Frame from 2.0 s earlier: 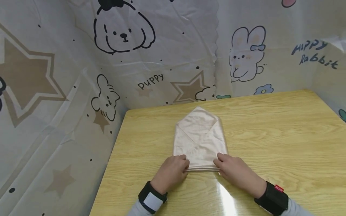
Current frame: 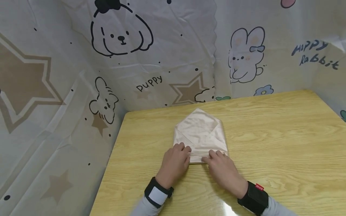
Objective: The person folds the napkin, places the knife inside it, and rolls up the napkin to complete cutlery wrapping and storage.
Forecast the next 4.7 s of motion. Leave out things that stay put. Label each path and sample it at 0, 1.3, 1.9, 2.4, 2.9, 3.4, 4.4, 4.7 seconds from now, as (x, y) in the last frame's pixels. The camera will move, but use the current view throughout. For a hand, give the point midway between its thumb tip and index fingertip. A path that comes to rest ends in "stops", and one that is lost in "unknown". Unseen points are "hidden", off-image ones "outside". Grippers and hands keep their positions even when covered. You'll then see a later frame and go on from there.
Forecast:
right hand: (203, 160) (210, 153) (208, 150) (208, 153) (209, 152) (208, 148) stops

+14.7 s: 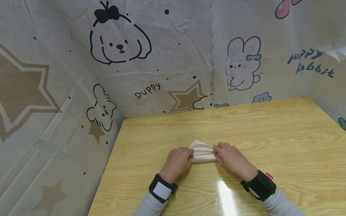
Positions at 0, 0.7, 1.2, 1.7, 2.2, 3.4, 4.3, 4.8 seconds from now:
cream satin napkin: (202, 153) (202, 154) (202, 154) (203, 155) (203, 156) (204, 158) (206, 155) (210, 149)
left hand: (187, 156) (187, 158) (187, 157) (189, 156) (188, 154) (189, 157) (190, 153) (192, 147)
right hand: (209, 154) (208, 153) (208, 156) (208, 155) (207, 153) (209, 158) (211, 151) (215, 145)

